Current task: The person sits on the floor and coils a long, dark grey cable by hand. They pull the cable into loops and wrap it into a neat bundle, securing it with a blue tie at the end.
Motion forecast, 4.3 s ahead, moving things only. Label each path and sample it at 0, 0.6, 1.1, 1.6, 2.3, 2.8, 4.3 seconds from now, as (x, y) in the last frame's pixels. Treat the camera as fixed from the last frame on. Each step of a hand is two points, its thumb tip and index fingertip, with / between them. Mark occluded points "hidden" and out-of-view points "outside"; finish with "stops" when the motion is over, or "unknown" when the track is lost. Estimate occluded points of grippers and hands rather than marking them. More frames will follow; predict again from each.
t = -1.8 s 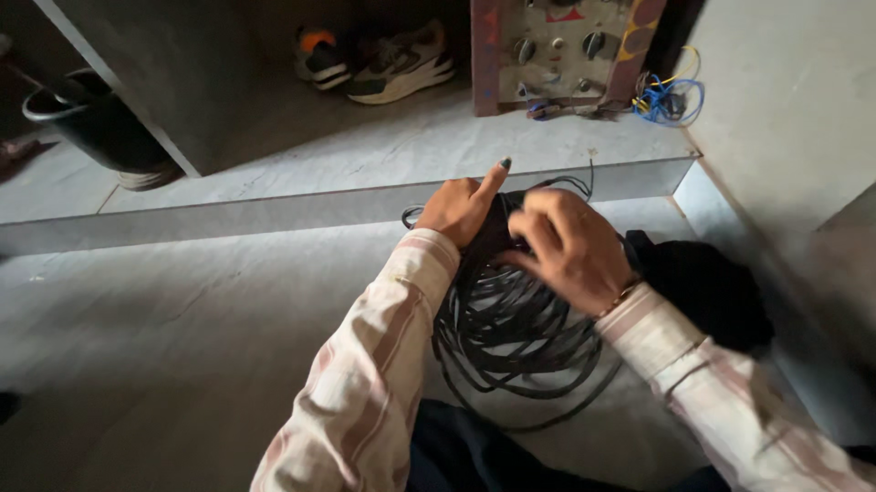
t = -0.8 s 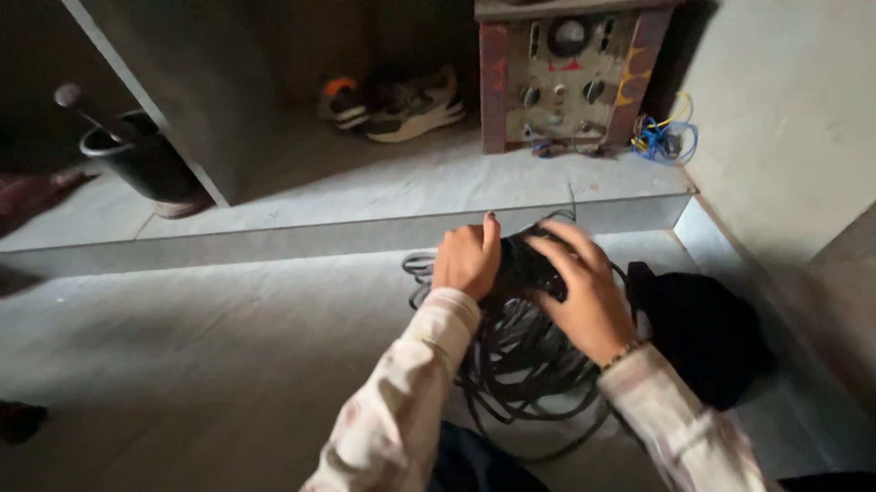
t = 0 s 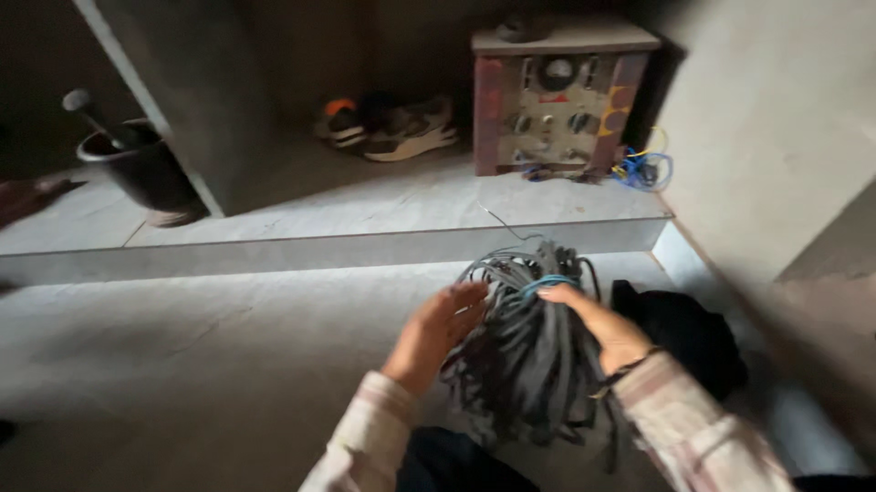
coil of dark grey cable with blue tie: (527, 342) (437, 283) (524, 331) (551, 324) (544, 356) (530, 351) (547, 383)
left hand: (454, 300)/(476, 295) (334, 326)/(363, 315) (463, 331)/(425, 326) (495, 321)/(466, 280) (492, 354)/(466, 295) (490, 347)/(459, 293) (498, 343)/(451, 301)
right hand: (548, 290)/(535, 295) (490, 252)/(457, 256) (613, 368)/(607, 366) (521, 352)/(533, 353) (514, 394)/(527, 391) (560, 334)/(555, 325) (627, 334)/(630, 331)

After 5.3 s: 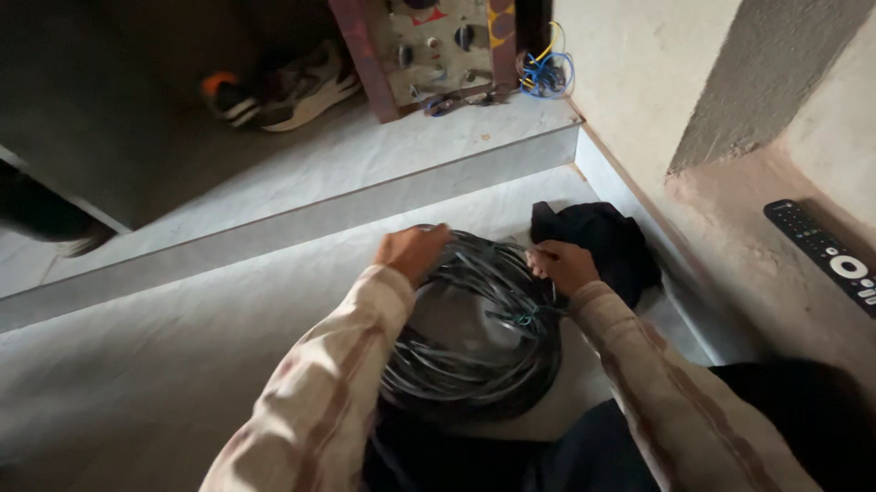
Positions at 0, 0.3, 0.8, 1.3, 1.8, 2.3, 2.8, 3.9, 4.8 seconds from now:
coil of dark grey cable with blue tie: (468, 324) (464, 323) (463, 324) (457, 323) (446, 325) (449, 329) (454, 336) (464, 336) (467, 332)
left hand: (437, 241)/(439, 239) (429, 258)/(435, 249) (481, 254)/(481, 245) (448, 292)/(451, 287) (450, 306)/(451, 290) (439, 301)/(441, 293) (448, 267)/(454, 258) (453, 240)/(448, 239) (438, 252)/(439, 244)
right hand: (534, 255)/(532, 260) (532, 252)/(532, 256) (529, 258)/(529, 258) (510, 283)/(511, 272) (487, 284)/(478, 275) (498, 274)/(491, 266) (542, 268)/(538, 258) (536, 287)/(530, 278) (528, 279)/(510, 259)

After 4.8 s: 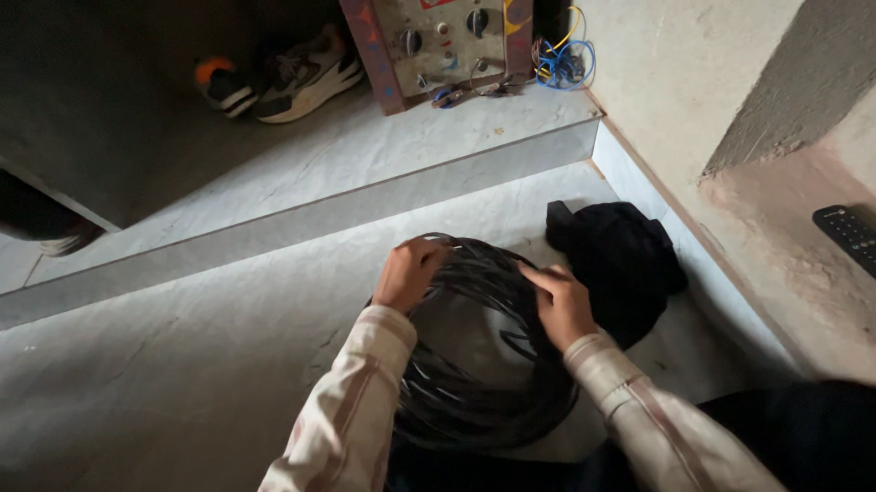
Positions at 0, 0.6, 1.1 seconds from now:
left hand: (444, 255)/(445, 247) (380, 279)/(377, 277) (366, 295)/(393, 315)
right hand: (540, 285)/(521, 264) (547, 282)/(545, 262) (556, 302)/(560, 304)

